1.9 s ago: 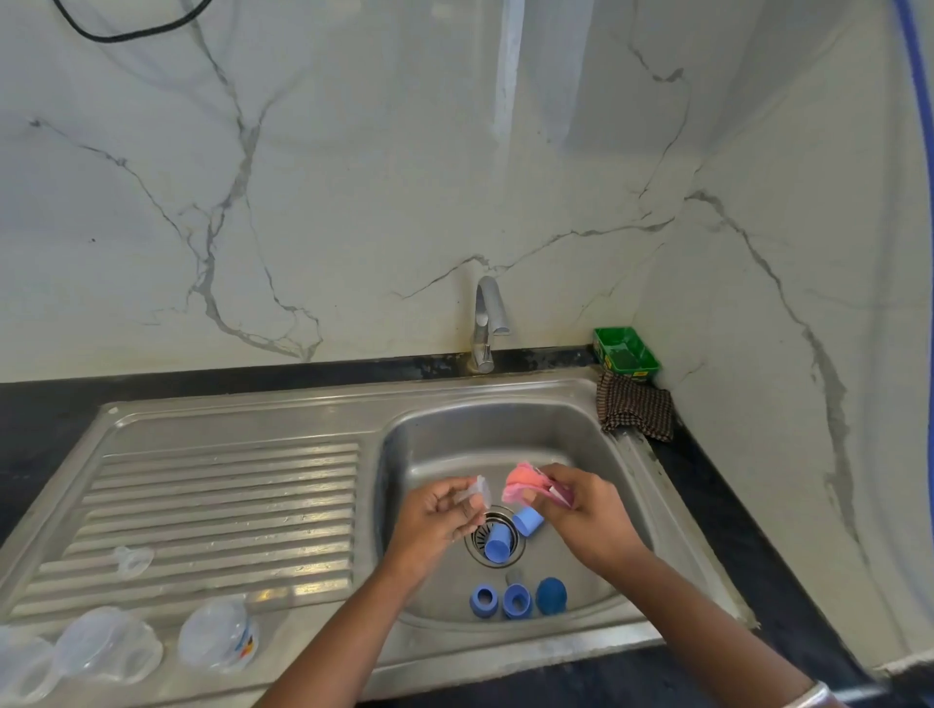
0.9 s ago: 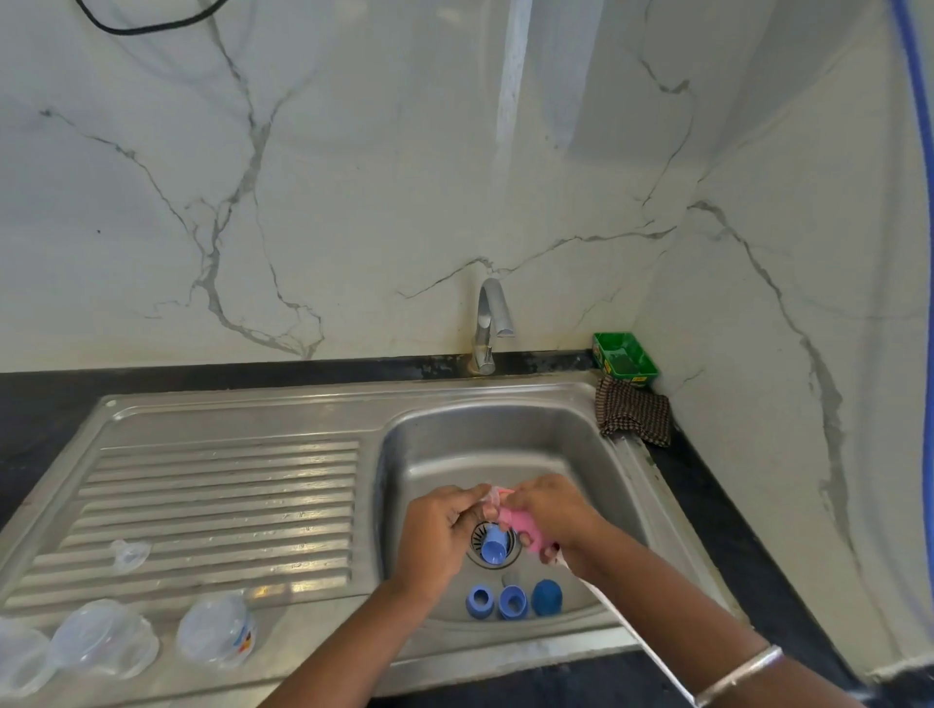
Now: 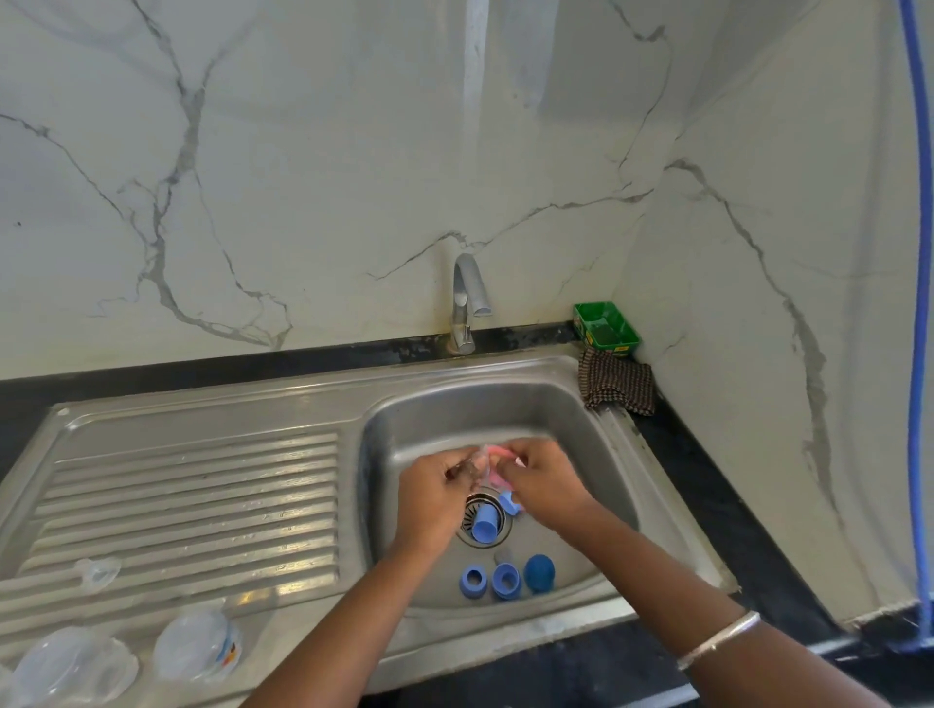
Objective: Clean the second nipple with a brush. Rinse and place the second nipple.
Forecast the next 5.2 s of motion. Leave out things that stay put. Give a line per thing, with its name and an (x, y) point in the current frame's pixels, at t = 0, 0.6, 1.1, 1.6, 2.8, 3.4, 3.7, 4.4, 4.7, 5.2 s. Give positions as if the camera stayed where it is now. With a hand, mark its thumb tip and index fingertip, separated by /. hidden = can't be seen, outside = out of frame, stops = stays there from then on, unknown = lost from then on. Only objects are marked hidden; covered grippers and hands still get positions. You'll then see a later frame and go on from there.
bottle brush with pink sponge head and white handle: (499, 469) (503, 482) (528, 477) (621, 396) (644, 390) stops
clear silicone bottle nipple: (482, 461) (485, 479) (497, 467) (508, 458) (471, 390) (468, 374) (469, 377) (474, 379) (476, 387) (461, 397)
left hand: (483, 454)/(492, 455) (481, 484)/(495, 490) (503, 470)/(501, 454) (511, 451)/(500, 438) (481, 388)/(464, 381) (480, 378)/(468, 370) (480, 383)/(469, 369) (477, 386)/(480, 373) (485, 382)/(489, 394) (450, 411)/(456, 420)
right hand: (491, 460)/(485, 468) (507, 484)/(491, 474) (513, 461)/(509, 467) (620, 406)/(614, 400) (479, 343)/(473, 331) (458, 338)/(455, 347) (453, 333)/(453, 349) (467, 381)/(466, 374) (481, 380)/(474, 386) (460, 404)/(456, 385)

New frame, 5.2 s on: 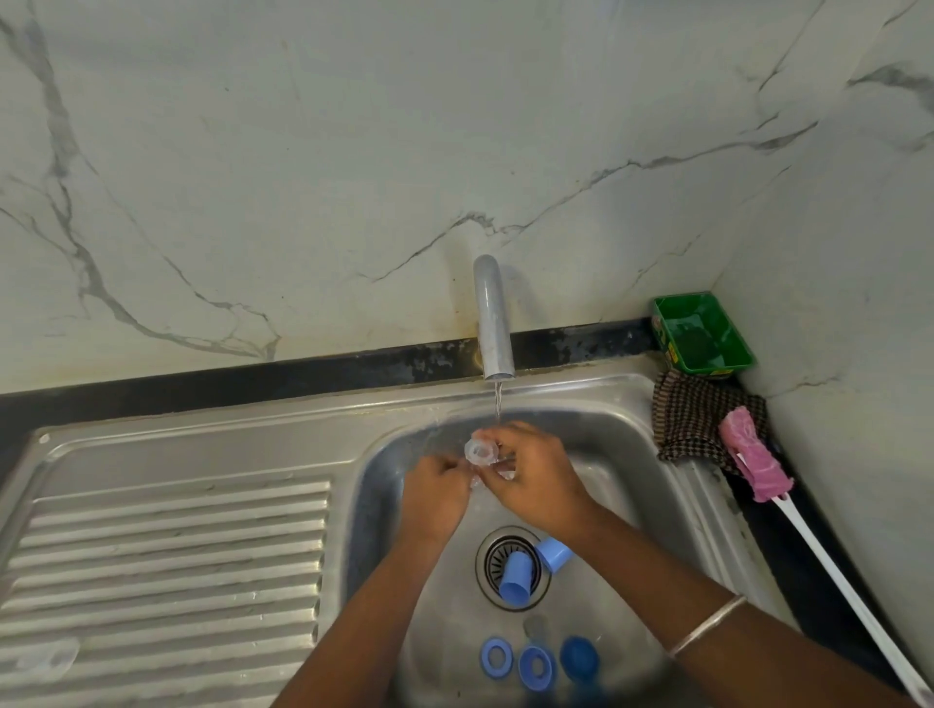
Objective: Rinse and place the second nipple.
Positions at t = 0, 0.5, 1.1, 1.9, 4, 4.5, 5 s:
clear silicone bottle nipple: (482, 451) (491, 440) (504, 439) (489, 528) (138, 637) (146, 636) (146, 636)
left hand: (467, 468)/(476, 478) (472, 437)/(489, 452) (512, 442)/(509, 443) (478, 505)/(472, 513) (311, 674)/(319, 656) (322, 644)/(338, 632) (390, 629)/(405, 620)
right hand: (479, 466)/(474, 437) (484, 452)/(482, 433) (474, 359)/(480, 354) (497, 514)/(502, 514) (146, 640)/(126, 635) (290, 566)/(283, 551) (540, 627)/(538, 616)

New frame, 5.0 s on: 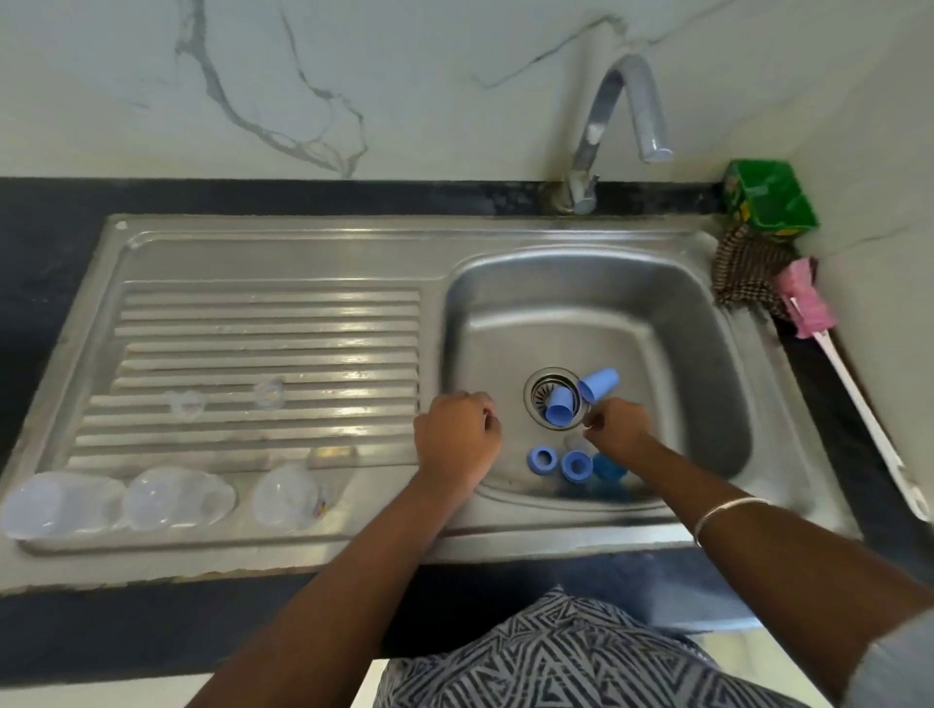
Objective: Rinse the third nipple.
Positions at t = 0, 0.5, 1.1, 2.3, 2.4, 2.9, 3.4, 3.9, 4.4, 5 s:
clear silicone bottle nipple: (575, 441) (574, 439) (575, 407) (563, 409) (562, 411) (556, 397) (560, 296) (580, 256) (588, 261) (576, 265)
left hand: (483, 407)/(492, 405) (526, 412)/(532, 414) (572, 397)/(573, 399) (550, 396)/(556, 406) (550, 394)/(552, 408) (568, 378)/(561, 396) (582, 303)/(561, 291) (598, 268)/(586, 244) (606, 276)/(596, 246) (574, 248)/(594, 262)
right hand: (589, 433)/(586, 427) (579, 440)/(585, 437) (582, 414)/(592, 405) (583, 400)/(569, 403) (574, 403)/(567, 401) (563, 403)/(567, 388) (606, 238)/(602, 222) (583, 184)/(578, 186) (580, 188)/(576, 193) (581, 257)/(570, 269)

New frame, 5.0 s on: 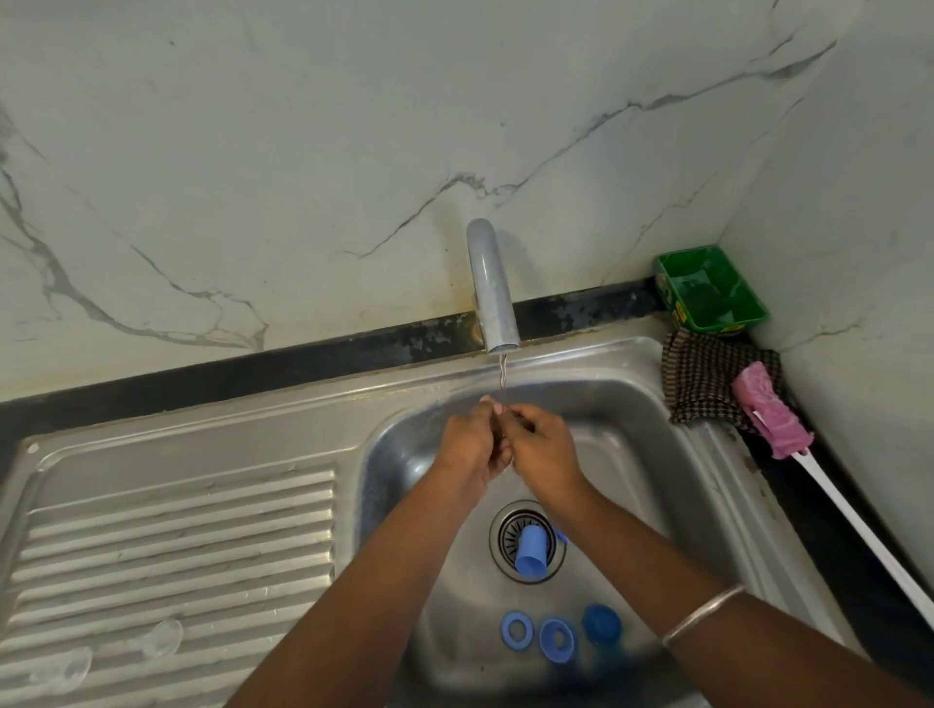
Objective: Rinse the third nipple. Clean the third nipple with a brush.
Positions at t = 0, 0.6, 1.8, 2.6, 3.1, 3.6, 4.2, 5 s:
bottle brush with pink sponge head and white handle: (772, 413) (772, 413) (772, 413) (772, 413) (767, 395) (644, 475) (513, 616) (529, 638)
clear silicone bottle nipple: (498, 413) (490, 423) (509, 433) (549, 515) (576, 572) (553, 576) (500, 624) (490, 630)
left hand: (488, 399)/(511, 414) (477, 426)/(490, 435) (520, 435)/(505, 413) (525, 541)/(522, 554) (590, 579)/(579, 567) (564, 563)/(553, 559) (498, 605)/(502, 605) (480, 625)/(489, 641)
right hand: (498, 407)/(489, 423) (500, 442)/(491, 425) (489, 337)/(494, 326) (604, 480)/(607, 494) (771, 437)/(780, 388) (668, 521)/(640, 441) (544, 647)/(489, 603) (554, 675)/(500, 632)

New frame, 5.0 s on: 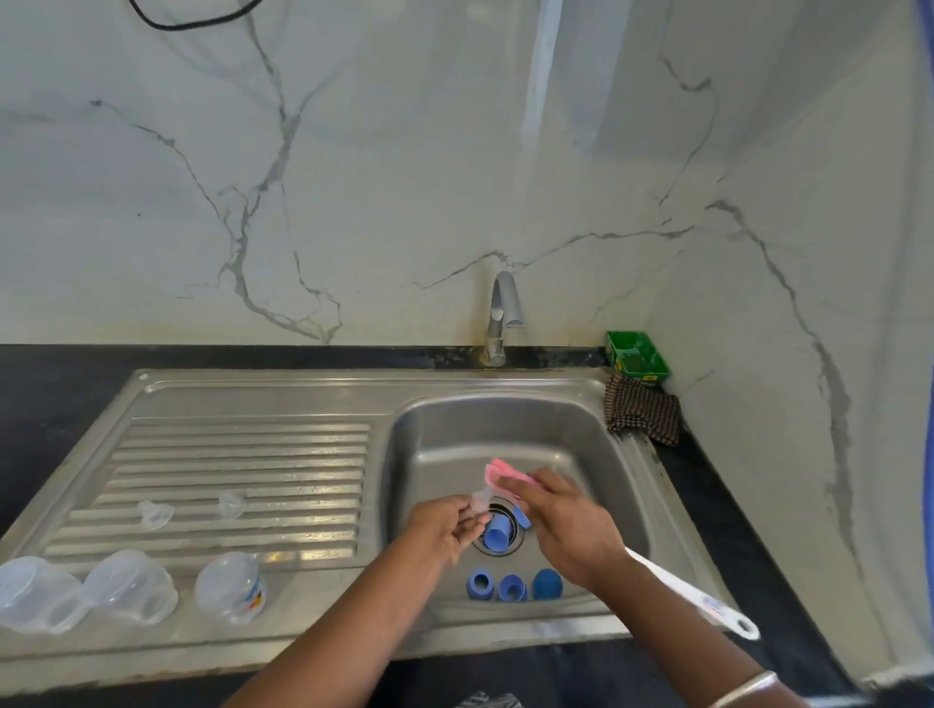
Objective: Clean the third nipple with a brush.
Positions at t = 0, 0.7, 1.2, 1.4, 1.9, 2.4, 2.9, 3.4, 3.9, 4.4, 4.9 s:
bottle brush with pink sponge head and white handle: (509, 480) (502, 474) (508, 488) (524, 498) (515, 468) (522, 473) (509, 493) (505, 500) (510, 511) (516, 477) (508, 494)
clear silicone bottle nipple: (480, 501) (491, 503) (480, 489) (473, 485) (496, 500) (494, 479) (485, 498) (485, 505) (476, 477) (486, 484) (488, 490)
left hand: (473, 502)/(480, 503) (489, 497)/(493, 503) (484, 484)/(490, 489) (475, 480)/(481, 479) (500, 488)/(503, 490) (486, 475)/(498, 480) (478, 492)/(489, 501) (480, 504)/(491, 508) (468, 482)/(479, 476) (479, 484)/(487, 476) (487, 487)/(493, 480)
right hand: (522, 503)/(495, 468) (513, 485)/(488, 463) (509, 502)/(496, 472) (515, 509)/(507, 475) (498, 493)/(504, 454) (517, 481)/(509, 452) (531, 513)/(503, 493) (533, 530)/(497, 510) (523, 528)/(499, 500) (508, 487)/(501, 462) (516, 498)/(498, 483)

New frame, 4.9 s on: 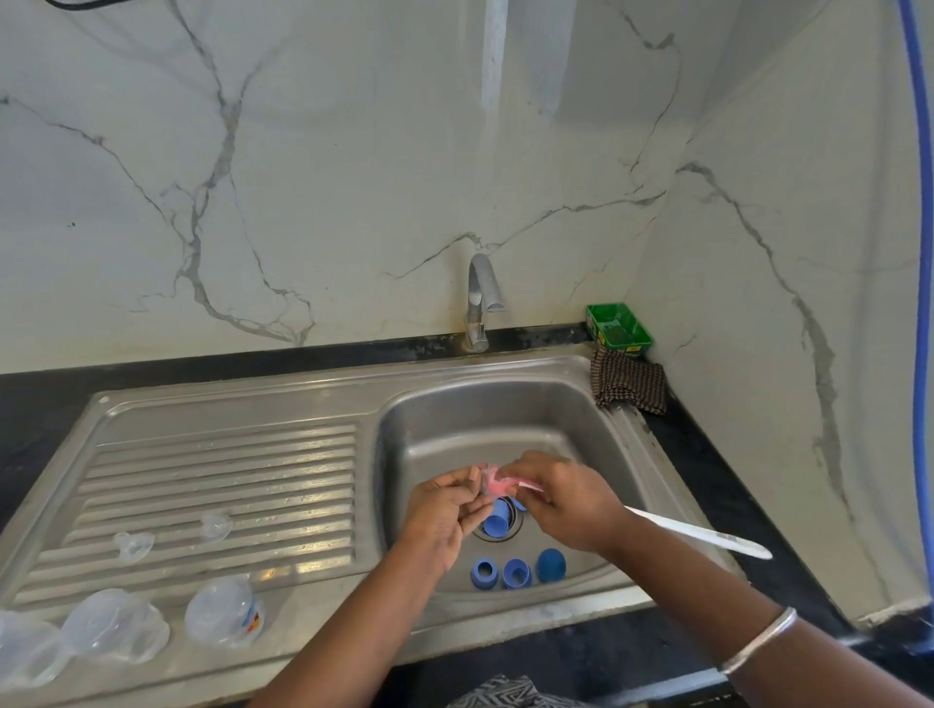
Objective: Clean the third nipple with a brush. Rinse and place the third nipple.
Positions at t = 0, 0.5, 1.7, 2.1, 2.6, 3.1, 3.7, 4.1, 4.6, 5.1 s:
bottle brush with pink sponge head and white handle: (505, 483) (502, 461) (617, 357) (631, 362) (643, 374) stops
clear silicone bottle nipple: (485, 480) (483, 464) (519, 430) (518, 415) (505, 399) (488, 392) (486, 374) (489, 376) (486, 393) (485, 385)
left hand: (482, 477)/(488, 469) (478, 456)/(482, 441) (511, 431)/(525, 417) (518, 417)/(515, 397) (502, 389)/(499, 391) (487, 388)/(486, 387) (484, 387)/(489, 373) (487, 389)/(494, 374) (473, 403)/(479, 385) (452, 410)/(462, 399)
right hand: (514, 486)/(494, 472) (500, 454)/(491, 461) (614, 389)/(609, 357) (616, 398)/(626, 362) (520, 368)/(516, 358) (478, 339)/(473, 329) (470, 336)/(473, 344) (489, 348)/(483, 344) (488, 403)/(483, 389) (488, 393)/(486, 388)

